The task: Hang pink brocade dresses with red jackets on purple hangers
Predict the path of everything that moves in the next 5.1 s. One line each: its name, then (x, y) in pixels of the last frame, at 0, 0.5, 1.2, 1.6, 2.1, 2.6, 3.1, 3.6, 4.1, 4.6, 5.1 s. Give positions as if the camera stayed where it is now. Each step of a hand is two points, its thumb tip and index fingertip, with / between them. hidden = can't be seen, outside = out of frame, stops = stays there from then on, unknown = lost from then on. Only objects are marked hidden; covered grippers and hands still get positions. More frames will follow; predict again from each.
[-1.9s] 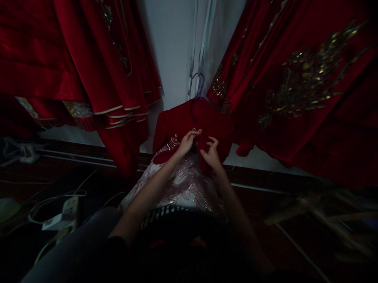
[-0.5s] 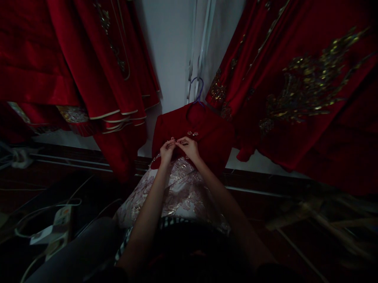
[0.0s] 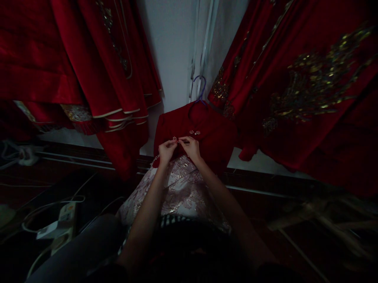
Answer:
left hand: (178, 143)/(177, 141) (177, 143)/(177, 141) (175, 160)/(171, 156) (170, 156)/(168, 156) (180, 167)/(176, 164) (183, 166)/(181, 166) (184, 167)/(182, 166) (184, 167)/(184, 166) (185, 167)/(182, 164) (185, 167)/(181, 163) (187, 169)/(186, 166)
right hand: (181, 140)/(179, 139) (181, 139)/(179, 139) (193, 156)/(194, 153) (187, 162)/(189, 160) (192, 163)/(198, 161) (185, 164)/(186, 162) (185, 163)/(186, 161) (186, 162)/(186, 161) (193, 161)/(191, 160) stops

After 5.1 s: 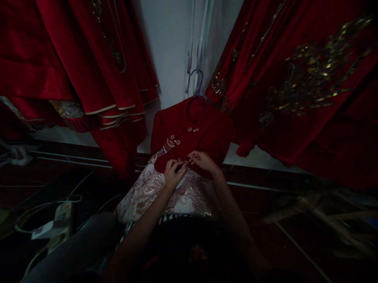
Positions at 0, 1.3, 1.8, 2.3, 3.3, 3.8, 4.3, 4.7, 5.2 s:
left hand: (184, 166)/(184, 163) (182, 165)/(180, 164) (182, 165)/(179, 163) (181, 165)/(179, 163) (181, 165)/(179, 162) (180, 167)/(179, 161) (177, 141)/(178, 142) stops
right hand: (191, 157)/(187, 157) (184, 164)/(186, 162) (185, 164)/(186, 162) (184, 161)/(185, 160) (183, 163)/(184, 160) (189, 162)/(189, 160) (200, 162)/(201, 160) (197, 164)/(198, 161) (196, 163)/(197, 161)

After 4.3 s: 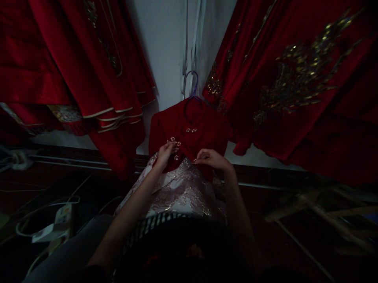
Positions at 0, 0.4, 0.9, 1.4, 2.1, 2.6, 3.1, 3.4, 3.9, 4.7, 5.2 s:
red jacket with jeweled clasps: (191, 134) (190, 133) (190, 134) (190, 134) (191, 132) (190, 132) (190, 132) (189, 122) (187, 120) (154, 150) (154, 150)
pink brocade dress: (177, 189) (177, 189) (177, 189) (177, 189) (177, 189) (177, 189) (177, 189) (177, 189) (177, 189) (179, 172) (181, 172)
left hand: (174, 142)/(176, 143) (175, 143)/(175, 143) (177, 142)/(175, 144) (191, 134)/(192, 130) (192, 132)/(192, 130) (190, 131)/(194, 133) (183, 125)/(186, 115) (165, 120)/(160, 106) (152, 113)/(152, 117) (164, 115)/(163, 105) (157, 119)/(154, 120)
right hand: (196, 163)/(198, 160) (194, 164)/(195, 162) (192, 164)/(194, 162) (197, 173)/(197, 168) (199, 171)/(198, 166) (196, 160)/(197, 158) (193, 117)/(188, 115) (202, 121)/(209, 116) (218, 120)/(217, 118) (220, 118)/(220, 119) (233, 118)/(232, 119)

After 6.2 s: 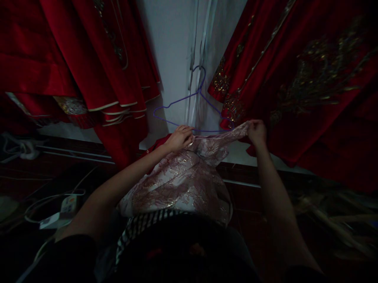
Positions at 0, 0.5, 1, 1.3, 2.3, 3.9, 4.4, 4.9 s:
red jacket with jeweled clasps: (158, 145) (158, 145) (158, 145) (158, 145) (158, 145) (168, 128) stops
left hand: (192, 137)/(192, 138) (192, 137)/(193, 137) (193, 137)/(193, 138) (198, 133)/(199, 135) (156, 117)/(157, 118) (185, 88)/(182, 91) unknown
right hand: (251, 122)/(250, 122) (250, 121)/(250, 122) (248, 119)/(247, 120) (233, 112)/(231, 113) (232, 110)/(232, 111) (225, 117)/(226, 118) (194, 119)/(191, 120) (189, 127)/(195, 125)

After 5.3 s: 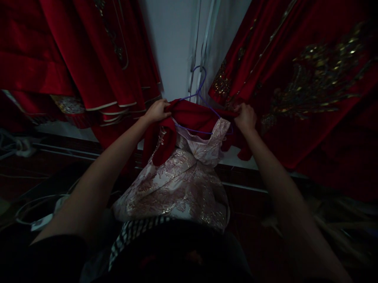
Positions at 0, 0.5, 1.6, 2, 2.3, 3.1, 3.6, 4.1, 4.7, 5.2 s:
red jacket with jeweled clasps: (190, 119) (195, 121) (193, 130) stops
left hand: (171, 114)/(171, 113) (176, 120)/(175, 118) (185, 136)/(182, 132) (185, 136)/(185, 134) (189, 138)/(190, 135) (191, 137)/(193, 136) (198, 160)/(197, 152) (196, 145)/(193, 149) (182, 140)/(183, 139) (171, 141)/(168, 139)
right hand: (236, 114)/(236, 111) (222, 125)/(222, 127) (190, 134)/(191, 129) (190, 134)/(191, 131) (193, 133)/(192, 131) (192, 137)/(192, 127) (202, 139)/(204, 130) (199, 139)/(200, 137) (186, 150)/(190, 146) (183, 150)/(187, 148)

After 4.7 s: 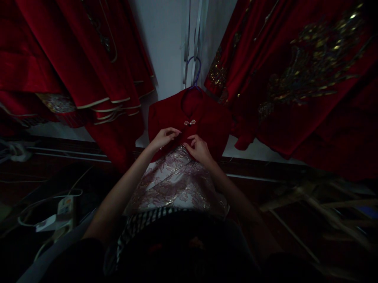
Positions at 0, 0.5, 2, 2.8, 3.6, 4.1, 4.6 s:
left hand: (179, 134)/(180, 133) (169, 136)/(165, 133) (171, 132)/(170, 130) (164, 143)/(162, 138) (181, 155)/(179, 155) stops
right hand: (184, 144)/(187, 140) (180, 143)/(185, 142) (174, 129)/(174, 128) (188, 152)/(190, 148) (186, 153)/(186, 153) (184, 152)/(183, 152) (183, 152)/(182, 151)

